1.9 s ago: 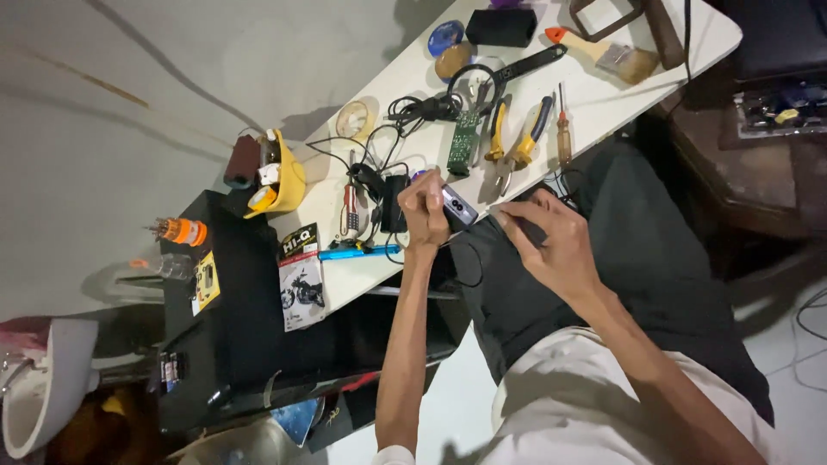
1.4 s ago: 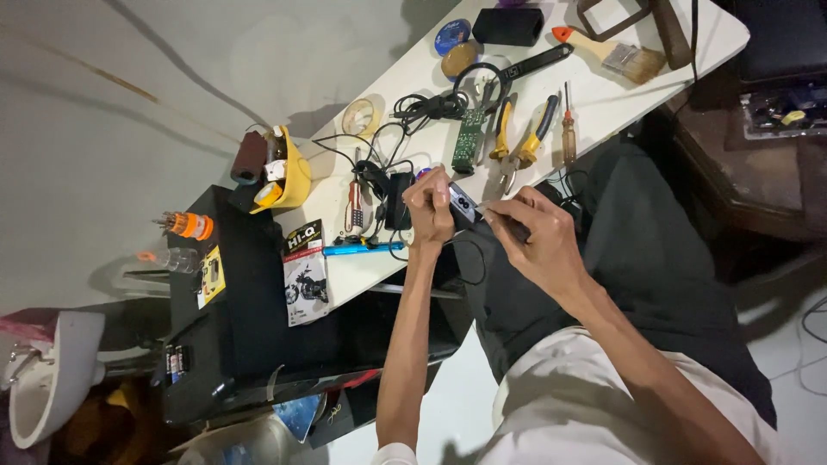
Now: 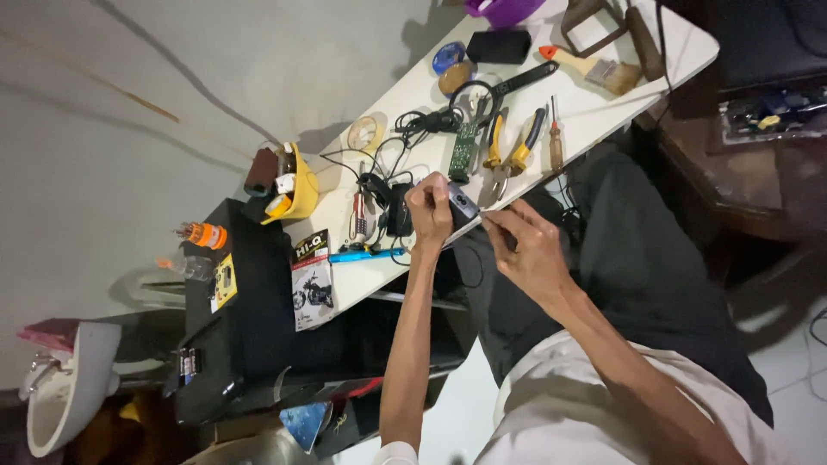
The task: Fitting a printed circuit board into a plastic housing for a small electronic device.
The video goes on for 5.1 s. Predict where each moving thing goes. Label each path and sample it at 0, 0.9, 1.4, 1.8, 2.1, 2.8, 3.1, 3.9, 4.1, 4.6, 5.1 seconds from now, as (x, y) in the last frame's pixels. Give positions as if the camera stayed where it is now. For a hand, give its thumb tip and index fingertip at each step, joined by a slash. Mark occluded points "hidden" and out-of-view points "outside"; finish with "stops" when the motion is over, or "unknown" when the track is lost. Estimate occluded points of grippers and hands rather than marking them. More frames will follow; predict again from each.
black plastic power adapter housing: (460, 205) (438, 197) (440, 197) (442, 197) (439, 196) (437, 194) (435, 196) (431, 197) (429, 195) (460, 202) (467, 211)
thin metal prying blade: (490, 214) (475, 214) (476, 214) (465, 197) (462, 196) (459, 189) (453, 192) (450, 203) (457, 207) (479, 220) (494, 221)
left hand: (439, 174)/(442, 202) (406, 175)/(430, 198) (404, 174)/(430, 200) (407, 176)/(432, 201) (406, 177)/(431, 200) (404, 171)/(428, 198) (404, 173)/(427, 200) (398, 174)/(424, 202) (397, 172)/(424, 198) (434, 176)/(442, 208) (453, 185)/(452, 211)
right hand: (488, 222)/(484, 220) (459, 202)/(461, 196) (457, 198)/(463, 204) (462, 204)/(472, 218) (464, 208)/(470, 218) (453, 206)/(468, 217) (450, 205)/(463, 220) (449, 212)/(464, 228) (449, 212)/(463, 231) (494, 237)/(497, 243) (510, 224)/(518, 241)

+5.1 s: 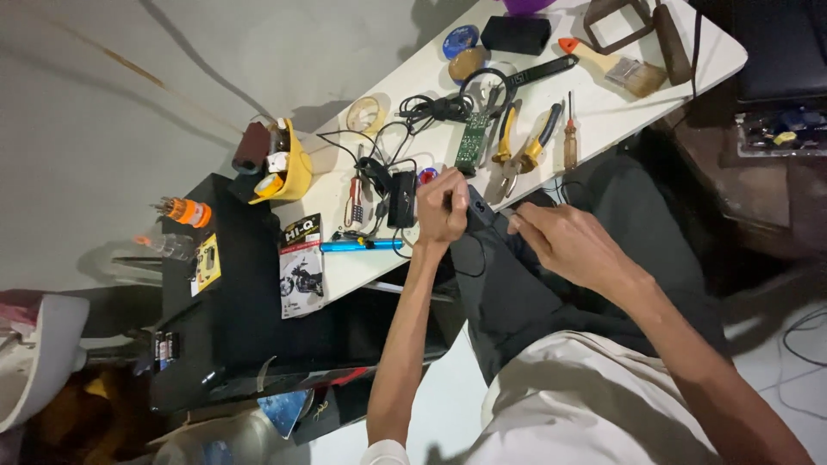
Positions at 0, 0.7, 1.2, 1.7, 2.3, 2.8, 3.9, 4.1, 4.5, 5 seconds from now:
black plastic power adapter housing: (478, 207) (477, 207) (480, 206) (460, 197) (444, 194) (440, 195) stops
thin metal prying blade: (505, 218) (498, 218) (498, 215) (486, 207) (471, 198) (464, 198) (461, 209) (462, 207) (461, 205) (457, 200)
left hand: (467, 178)/(461, 205) (464, 180)/(461, 202) (469, 179)/(462, 203) (430, 167)/(447, 194) (413, 164)/(436, 194) (410, 166)/(431, 193) (407, 170)/(436, 194) (408, 168)/(436, 193) (408, 165)/(433, 192) (405, 166)/(429, 191)
right hand: (522, 223)/(529, 241) (505, 221)/(511, 238) (509, 222)/(517, 238) (497, 245)/(499, 252) (472, 208)/(477, 217) (463, 209)/(468, 216) (462, 213)/(469, 225) (462, 213)/(470, 226) (461, 207)/(469, 223) (457, 207)/(464, 221)

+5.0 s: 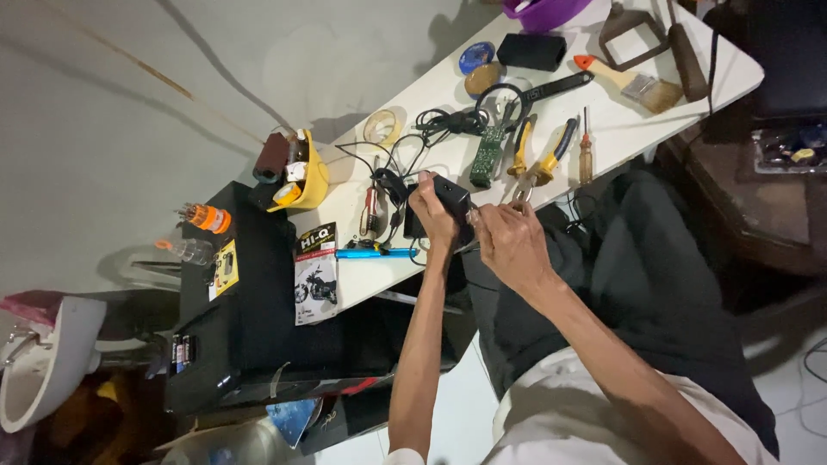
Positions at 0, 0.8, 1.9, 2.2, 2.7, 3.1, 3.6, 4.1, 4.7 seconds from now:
black plastic power adapter housing: (452, 203) (451, 201) (488, 213) stops
thin metal prying blade: (474, 208) (471, 215) (509, 220) stops
left hand: (422, 174)/(445, 198) (415, 173)/(442, 197) (469, 186)/(472, 208) (468, 188)/(471, 214) (469, 186)/(472, 210) (466, 184)/(471, 209) (465, 182)/(470, 210) (461, 185)/(470, 206) (462, 178)/(468, 207)
right hand: (474, 214)/(481, 229) (478, 224)/(482, 232) (519, 225)/(525, 239) (518, 225)/(525, 240) (515, 224)/(525, 242) (516, 225)/(525, 244) (519, 230)/(520, 238) (514, 224)/(525, 243) (521, 233)/(527, 248)

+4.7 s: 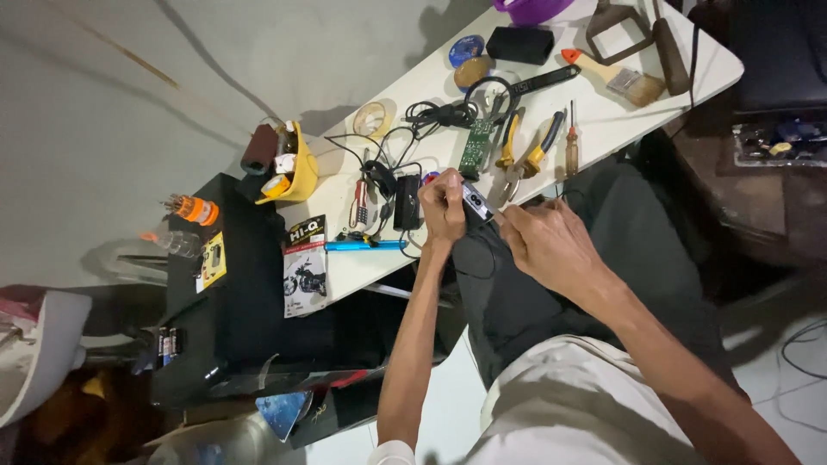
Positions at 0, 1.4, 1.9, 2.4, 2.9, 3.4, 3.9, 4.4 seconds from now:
black plastic power adapter housing: (476, 204) (474, 209) (473, 206) (468, 204) (455, 197) (454, 195) stops
left hand: (453, 171)/(458, 200) (453, 186)/(461, 205) (464, 197)/(466, 197) (443, 178)/(453, 204) (420, 169)/(444, 196) (425, 165)/(445, 193) (428, 163)/(446, 193) (432, 158)/(448, 190)
right hand: (511, 225)/(517, 241) (502, 218)/(514, 243) (506, 222)/(512, 241) (498, 225)/(501, 237) (476, 202)/(478, 217) (476, 194)/(483, 210) (477, 195)/(482, 203) (482, 193)/(488, 211)

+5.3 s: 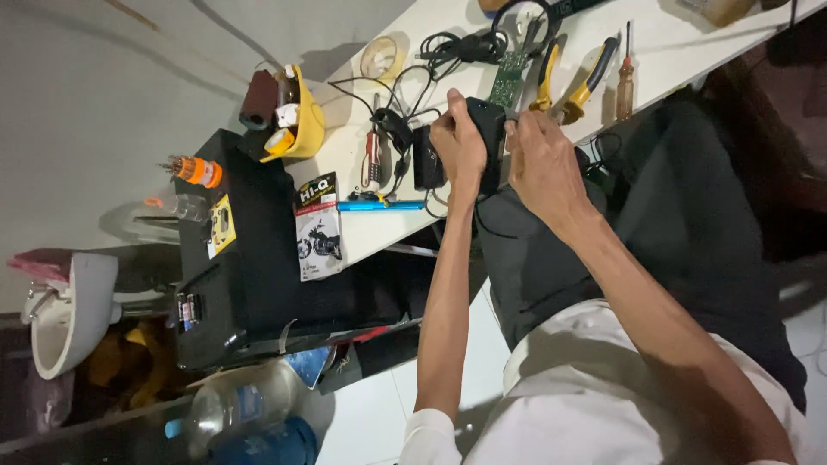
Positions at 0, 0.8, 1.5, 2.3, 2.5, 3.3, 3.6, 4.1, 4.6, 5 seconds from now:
black plastic power adapter housing: (487, 136) (483, 137) (485, 138) (485, 142) (486, 143) (476, 141) (485, 149) (515, 166) stops
thin metal prying blade: hidden hidden hidden hidden hidden (493, 152) (539, 162) (545, 174) (540, 174) (538, 174)
left hand: (456, 96)/(473, 139) (453, 94)/(469, 136) (457, 97)/(476, 138) (459, 99)/(476, 143) (457, 96)/(471, 141) (443, 101)/(460, 145) (454, 114)/(472, 153) (495, 126)/(494, 165) stops
right hand: (514, 125)/(525, 145) (504, 126)/(512, 155) (499, 129)/(508, 144) (499, 138)/(508, 148) (498, 137)/(510, 150) (500, 172)/(504, 190) (534, 175)/(546, 198) (558, 183)/(571, 211) (554, 184)/(565, 209) (552, 186)/(561, 209)

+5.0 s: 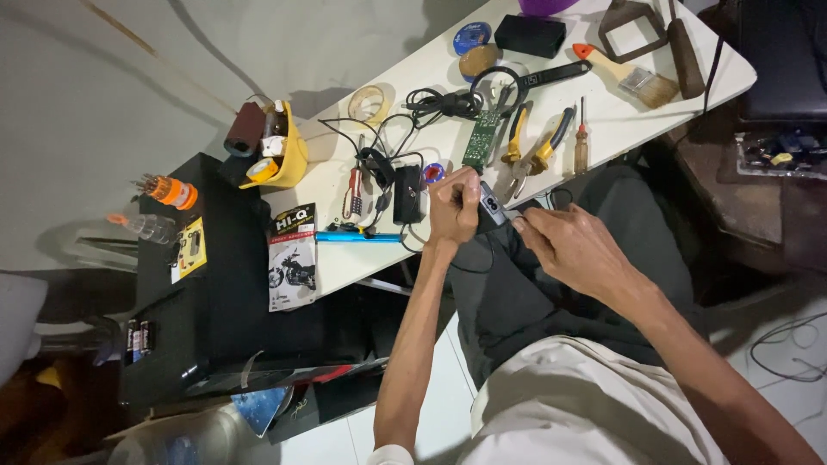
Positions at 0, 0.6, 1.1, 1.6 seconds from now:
black plastic power adapter housing: (490, 207) (482, 197) (469, 215) (466, 212)
thin metal prying blade: (513, 214) (504, 249) (605, 132) (587, 130)
left hand: (475, 174)/(473, 205) (462, 167)/(465, 198) (449, 179)/(464, 212) (450, 176)/(440, 209)
right hand: (525, 225)/(532, 246) (518, 260)/(526, 272) (597, 155)/(600, 156) (564, 143)/(582, 134)

